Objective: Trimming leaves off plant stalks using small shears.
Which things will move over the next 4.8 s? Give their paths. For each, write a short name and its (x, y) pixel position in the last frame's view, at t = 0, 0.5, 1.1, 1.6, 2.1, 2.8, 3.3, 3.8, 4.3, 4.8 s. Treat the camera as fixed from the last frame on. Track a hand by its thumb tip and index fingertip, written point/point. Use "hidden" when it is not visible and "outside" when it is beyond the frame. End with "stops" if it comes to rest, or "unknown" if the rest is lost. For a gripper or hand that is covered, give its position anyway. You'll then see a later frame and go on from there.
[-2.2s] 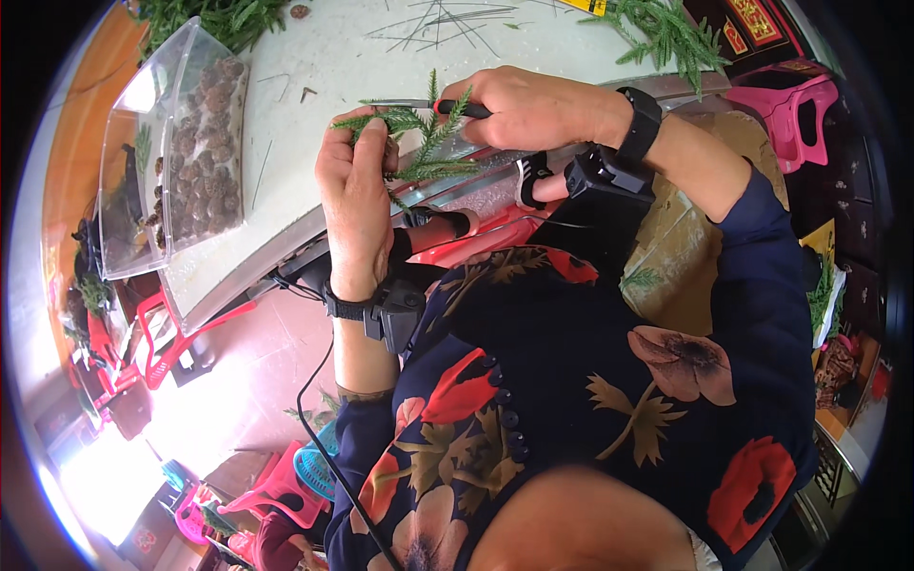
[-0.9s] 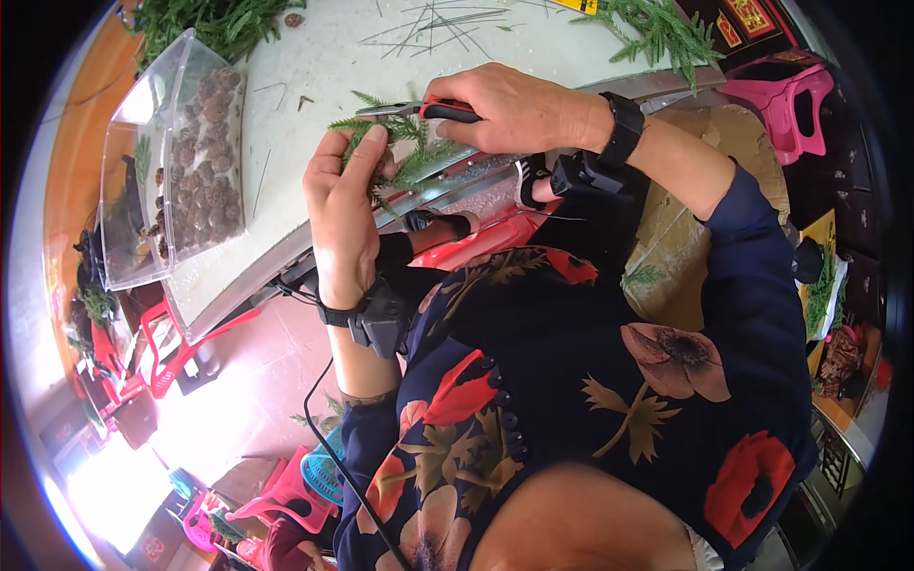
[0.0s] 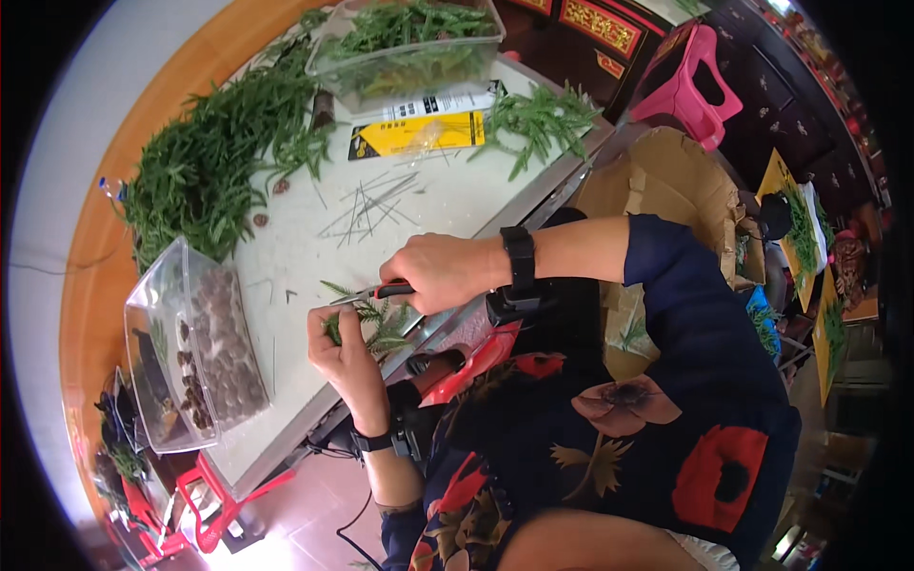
red-handled pliers: (376, 291) (408, 7) (442, 172) (454, 166) stops
green sprig with attached pine cone: (366, 321) (376, 26) hidden hidden hidden hidden hidden hidden hidden hidden
small brown pine cone: (281, 186) (281, 186) (281, 186) (281, 186) (281, 186) (270, 194) (310, 214) (299, 216) stops
left hand: (346, 314)/(348, 315) (340, 310)/(323, 298) (346, 320)/(328, 315) (351, 321)/(334, 316) (278, 226)/(264, 224) (282, 198)/(270, 194) (313, 222)/(309, 210) (303, 223)/(297, 213) stops
right hand: (404, 302)/(397, 294) (408, 27)/(426, 29) (440, 185)/(451, 163) (379, 202)/(394, 190) (369, 195)/(372, 190) (372, 191)/(379, 190) (372, 189)/(377, 190) (341, 159)/(344, 160) (310, 209)/(302, 205) (311, 206)/(307, 200)

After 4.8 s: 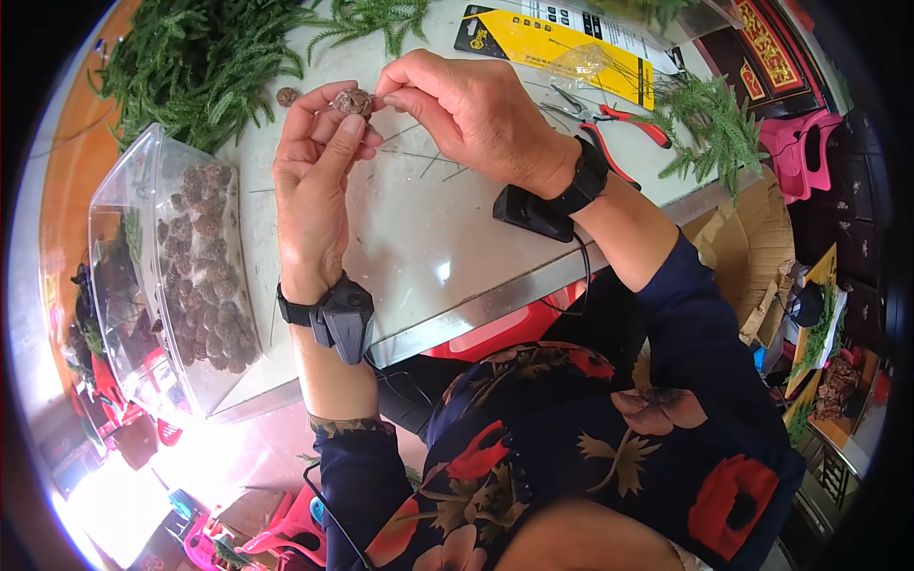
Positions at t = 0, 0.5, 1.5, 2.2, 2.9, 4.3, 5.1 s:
small brown pine cone: (353, 104) (339, 103) (363, 109) (354, 108) (372, 113) (369, 134) (386, 126)
left hand: (356, 117)/(352, 88) (341, 116)/(334, 89) (344, 117)/(357, 87) (319, 108)/(343, 83) (340, 112)/(366, 86) (338, 122)/(364, 103) (381, 123)/(354, 92)
right hand: (393, 96)/(390, 86) (402, 103)/(401, 92) (399, 94)/(402, 86) (401, 90)/(399, 85) (408, 84)/(404, 82) (416, 95)/(413, 95) (398, 95)/(401, 104)

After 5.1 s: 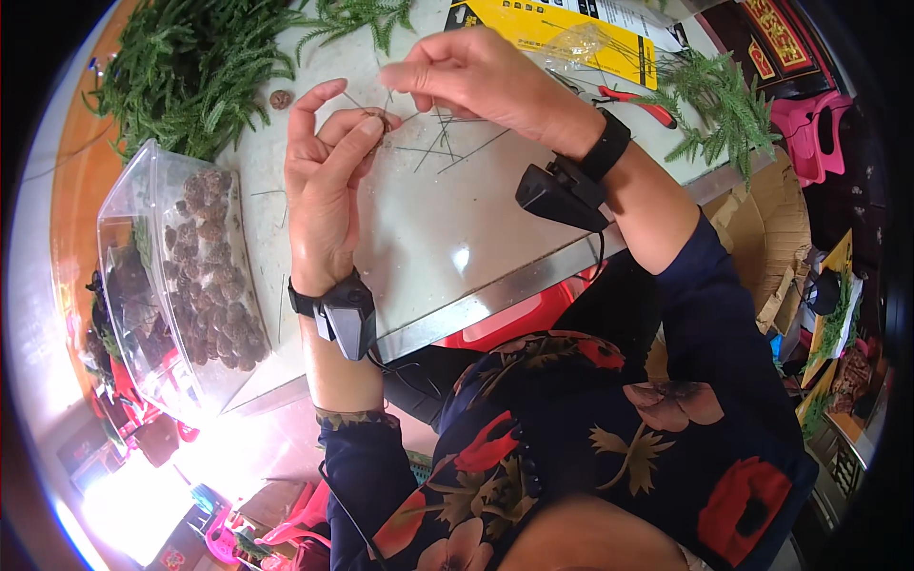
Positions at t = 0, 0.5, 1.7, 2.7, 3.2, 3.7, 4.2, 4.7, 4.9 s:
small brown pine cone: (374, 123) (395, 127) (376, 130) (378, 124) (373, 123) (362, 125) (336, 120) (374, 120) (387, 96)
thin metal wire: (364, 107) (381, 93) (382, 101) (393, 94) (382, 97) (377, 92) (338, 93) (370, 89) (377, 61)
left hand: (369, 120)/(342, 90) (386, 123)/(376, 106) (360, 127)/(370, 105) (396, 122)/(356, 84) (361, 119)/(354, 98) (380, 121)/(334, 94) (321, 115)/(318, 102) (387, 115)/(347, 94) (351, 114)/(334, 103)
right hand: (382, 91)/(390, 99) (380, 110)/(380, 108) (388, 97)/(375, 93) (413, 104)/(407, 105) (392, 99)/(380, 86) (391, 92)/(389, 85) (392, 74)/(377, 84) (383, 92)/(377, 98) (392, 64)/(384, 78)

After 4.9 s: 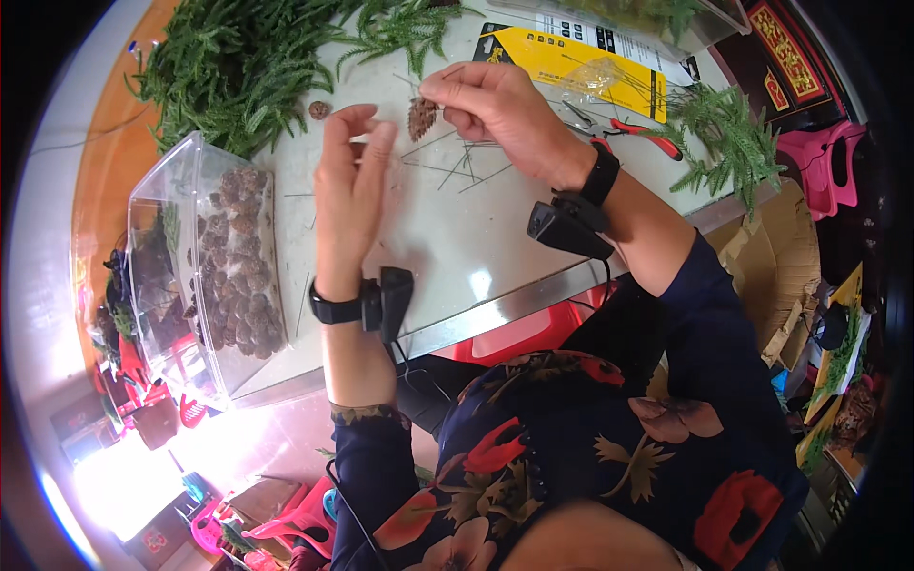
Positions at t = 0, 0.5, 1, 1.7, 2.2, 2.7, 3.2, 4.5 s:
small brown pine cone: (421, 117) (454, 59) (462, 42) (432, 108) (434, 112) (443, 108) (444, 95) (459, 121)
green fir sprig: (403, 31) (403, 31) (363, 35) (369, 79) (388, 71) (383, 77) (360, 87) (400, 109)
left hand: (388, 130)/(372, 118) (378, 62)/(378, 44) (368, 49)/(358, 37) (358, 121)/(357, 111) (376, 116)/(363, 102) (356, 112)/(366, 104) (357, 113)/(354, 114) (386, 114)/(384, 100)
right hand: (427, 89)/(420, 100) (473, 32)/(455, 47) (484, 18)/(464, 32) (440, 70)/(420, 83) (443, 74)/(420, 85) (452, 69)/(427, 89) (456, 60)/(436, 71) (449, 81)/(428, 94)

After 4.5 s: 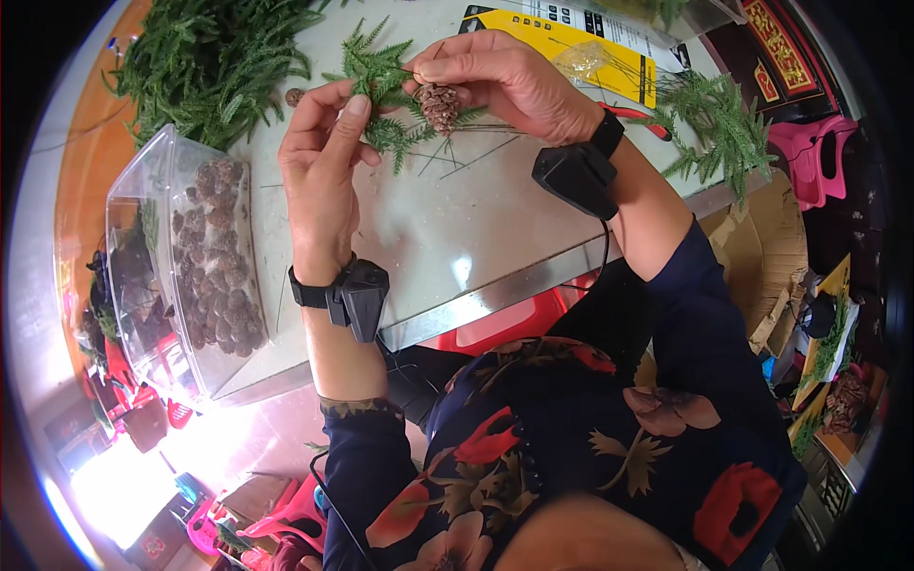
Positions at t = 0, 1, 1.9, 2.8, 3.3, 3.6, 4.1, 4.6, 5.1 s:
small brown pine cone: (438, 106) (416, 84) hidden hidden hidden (397, 101) (403, 92) (398, 93) (394, 104)
green fir sprig: (377, 94) (389, 84) (402, 54) (401, 69) (395, 77) (389, 76) (394, 70) (401, 54) (396, 58)
left hand: (362, 100)/(361, 85) (333, 101)/(344, 88) (359, 103)/(347, 86) (347, 100)/(358, 95) (343, 105)/(361, 88) (331, 104)/(348, 85) (344, 103)/(363, 92) (342, 99)/(361, 85) (335, 101)/(354, 89)
right hand: (428, 64)/(405, 78) (416, 66)/(419, 58) (424, 77)/(424, 68) (406, 88)/(414, 76) (406, 96)/(413, 78) (397, 111)/(406, 76) (401, 103)/(407, 78) (399, 105)/(407, 78) (395, 115)/(405, 90)

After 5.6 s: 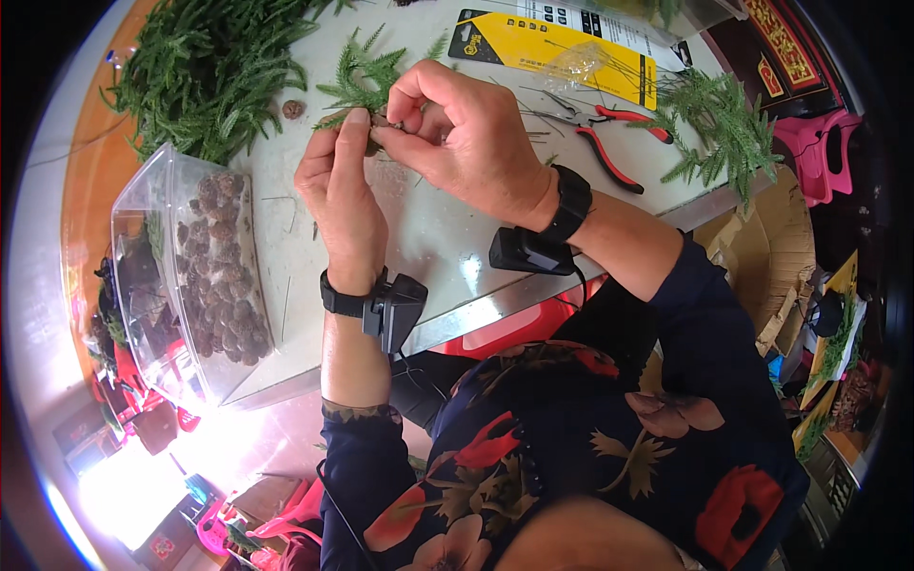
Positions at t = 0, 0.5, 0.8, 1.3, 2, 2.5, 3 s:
small brown pine cone: (381, 126) (382, 128) (395, 128) (395, 129) (393, 140) (400, 144) (396, 148)
green fir sprig: (368, 86) (368, 85) (381, 92) (383, 96) (384, 105) stops
left hand: (354, 119)/(370, 118) (358, 118)/(353, 112) (384, 122)/(375, 112) (387, 121)/(384, 109) (384, 122)/(381, 118) (390, 126)/(386, 126) (384, 114)/(387, 116)
right hand: (390, 130)/(404, 113) (387, 140)/(394, 121) (411, 84)/(404, 71) (401, 88)/(392, 86) (403, 101)/(400, 99) (398, 112)/(394, 104) (391, 104)/(393, 104)

